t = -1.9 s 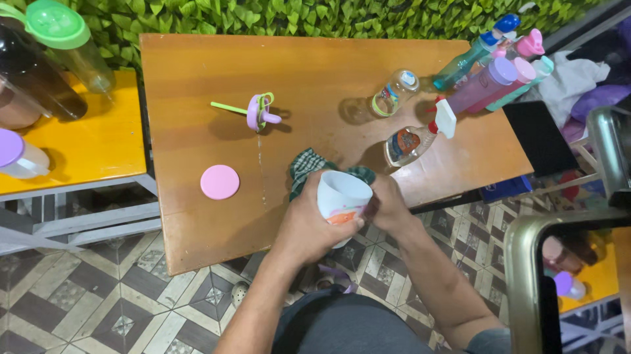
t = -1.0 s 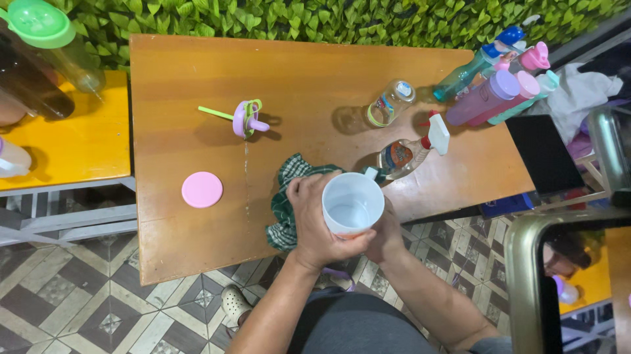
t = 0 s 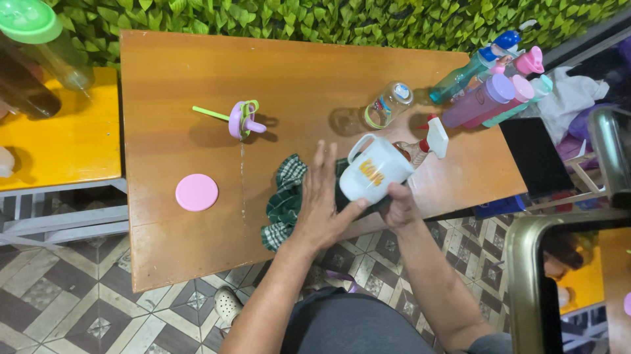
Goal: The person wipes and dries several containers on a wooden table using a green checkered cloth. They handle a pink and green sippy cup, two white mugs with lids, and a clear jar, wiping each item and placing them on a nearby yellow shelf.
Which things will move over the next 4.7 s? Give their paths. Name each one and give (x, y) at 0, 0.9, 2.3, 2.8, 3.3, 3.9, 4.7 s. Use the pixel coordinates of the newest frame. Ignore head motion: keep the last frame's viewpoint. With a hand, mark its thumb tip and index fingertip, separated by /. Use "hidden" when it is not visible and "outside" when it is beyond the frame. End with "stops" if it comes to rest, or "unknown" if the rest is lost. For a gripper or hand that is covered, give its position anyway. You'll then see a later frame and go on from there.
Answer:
white mug with cartoon print: (375, 172) (387, 159) (380, 181) (384, 168) (350, 182) (322, 194) (374, 199)
green checkered cloth: (288, 202) (324, 175) (326, 171) (341, 162) (325, 194) (280, 208) (329, 226)
left hand: (364, 206)/(332, 149) (364, 197)/(362, 168) (364, 178)/(354, 141) (368, 187)/(347, 146) (311, 180)/(324, 159) (277, 197)/(302, 182) (356, 206)/(354, 187)
right hand: (389, 187)/(373, 152) (377, 180)/(377, 152) (390, 189)/(381, 151) (392, 178)/(365, 157) (353, 213)/(371, 163) (314, 228)/(348, 189) (375, 237)/(402, 193)

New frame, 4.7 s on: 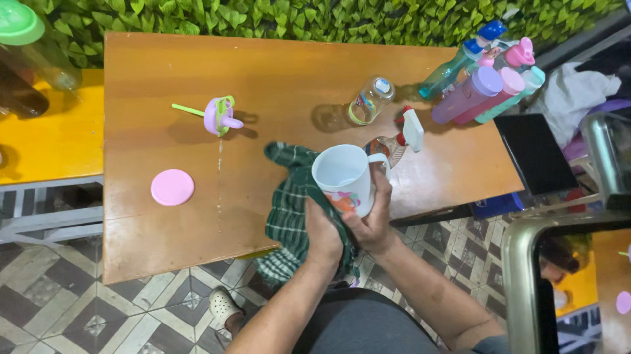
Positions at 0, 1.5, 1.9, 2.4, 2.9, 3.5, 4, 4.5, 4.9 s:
white mug with cartoon print: (345, 181) (321, 184) (312, 160) (320, 149) (344, 157) (325, 168) (322, 165) (343, 174) (349, 173)
green checkered cloth: (298, 208) (261, 138) (261, 137) (281, 156) (304, 150) (281, 138) (261, 162) (279, 165) (284, 177)
left hand: (324, 188)/(325, 169) (295, 157)/(288, 162) (280, 130)/(286, 135) (284, 141)/(308, 136) (324, 152)/(325, 145) (310, 155)/(310, 153) (296, 146)/(301, 144) (338, 157)/(323, 163) (344, 163)/(341, 166)
right hand: (346, 219)/(374, 175) (328, 157)/(315, 159) (303, 182)/(316, 147) (316, 171)/(339, 139) (332, 180)/(347, 137) (315, 177)/(325, 138) (316, 187)/(338, 146) (341, 179)/(346, 142) (335, 187)/(352, 140)

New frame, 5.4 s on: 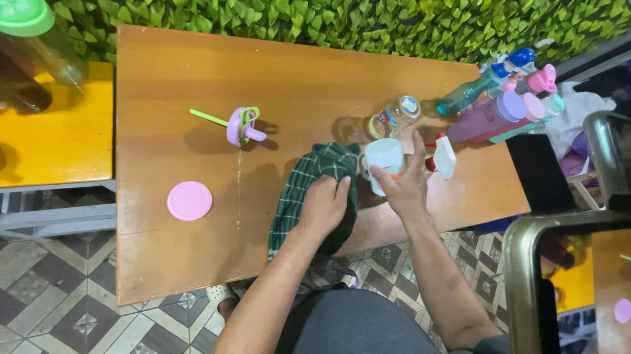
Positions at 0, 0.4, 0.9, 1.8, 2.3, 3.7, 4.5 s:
white mug with cartoon print: (384, 164) (349, 171) (286, 178) (289, 206) (281, 221) (9, 330) outside
round pink lid: (189, 201) (189, 201) (221, 196) (252, 211) (298, 238) outside outside
green checkered cloth: (314, 192) (306, 206) stops
left hand: (352, 183)/(342, 187) (270, 193)/(256, 176) (236, 194)/(227, 173) (278, 214)/(251, 179) (296, 254)/(263, 190) outside outside
right hand: (375, 171)/(413, 137) (358, 173)/(375, 141) (302, 182)/(307, 150) (299, 220)/(297, 180) (315, 233)/(294, 173) (94, 240)/(88, 244) (27, 146)/(32, 143)

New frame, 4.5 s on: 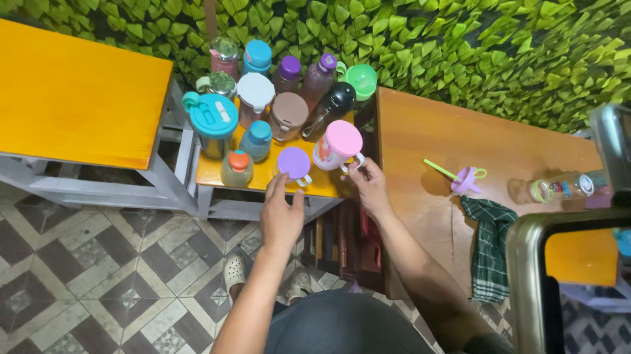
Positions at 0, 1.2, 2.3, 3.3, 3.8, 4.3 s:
white mug with cartoon print: (334, 148) (313, 162) hidden hidden hidden hidden
round pink lid: (343, 138) (315, 156) hidden hidden hidden hidden
spray bottle with white and red trigger: (574, 236) (574, 236) (574, 236) (589, 230) outside outside
left hand: (300, 192)/(285, 172) (367, 208)/(359, 214) (525, 248)/(517, 254) (593, 196)/(587, 192) (593, 198)/(599, 170) (589, 197)/(579, 174)
right hand: (351, 169)/(350, 167) (384, 210)/(402, 190) (559, 273)/(580, 263) (593, 232)/(612, 218) outside (630, 246)/(622, 234)

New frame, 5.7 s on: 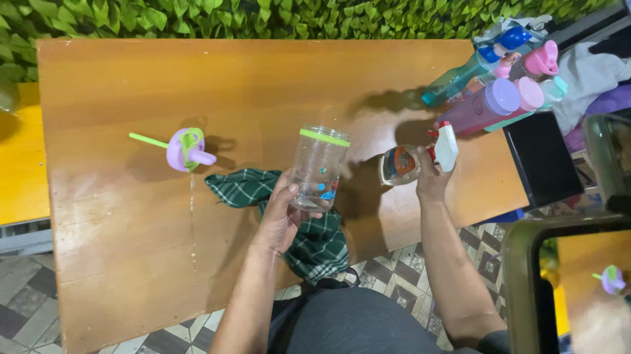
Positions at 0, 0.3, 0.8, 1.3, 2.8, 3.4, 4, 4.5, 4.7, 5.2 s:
green checkered cloth: (301, 226) (301, 226) (327, 217) (307, 191) (278, 229) (319, 226) (383, 282) (383, 297) (361, 231) (302, 177)
clear jar with green rim: (318, 169) (288, 184) (270, 195) (299, 194) (275, 186) (315, 225) (379, 251) (371, 236) (366, 224) (320, 181)
left hand: (295, 183)/(305, 166) (272, 203)/(273, 178) (274, 218)/(253, 181) (303, 212)/(280, 182) (281, 214)/(245, 174) (337, 244)/(310, 195) (389, 255)/(346, 209) (391, 238)/(350, 194) (375, 234)/(348, 187) (338, 211)/(299, 147)
right hand: (419, 150)/(439, 131) (412, 192)/(424, 182) (367, 203)/(365, 197) (323, 210)/(338, 173) (303, 219)/(316, 169) (357, 234)/(360, 185) (407, 275)/(408, 216) (403, 261)/(396, 202) (422, 205)/(386, 158) (371, 178)/(351, 135)

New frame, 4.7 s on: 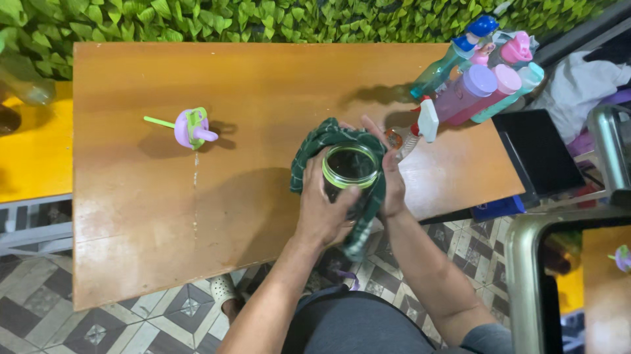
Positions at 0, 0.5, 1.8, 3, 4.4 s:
green checkered cloth: (340, 172) (298, 140) (340, 164) (343, 170) (322, 130)
clear jar with green rim: (348, 175) (308, 140) (337, 144) (346, 143) (339, 134)
left hand: (358, 188)/(332, 145) (324, 167)/(289, 112) (337, 154)/(328, 121) (357, 161)/(334, 123) (345, 159)/(325, 107)
right hand: (395, 155)/(367, 124) (351, 135)/(336, 107) (373, 149)/(372, 114) (375, 165)/(385, 123) (376, 143)/(388, 104)

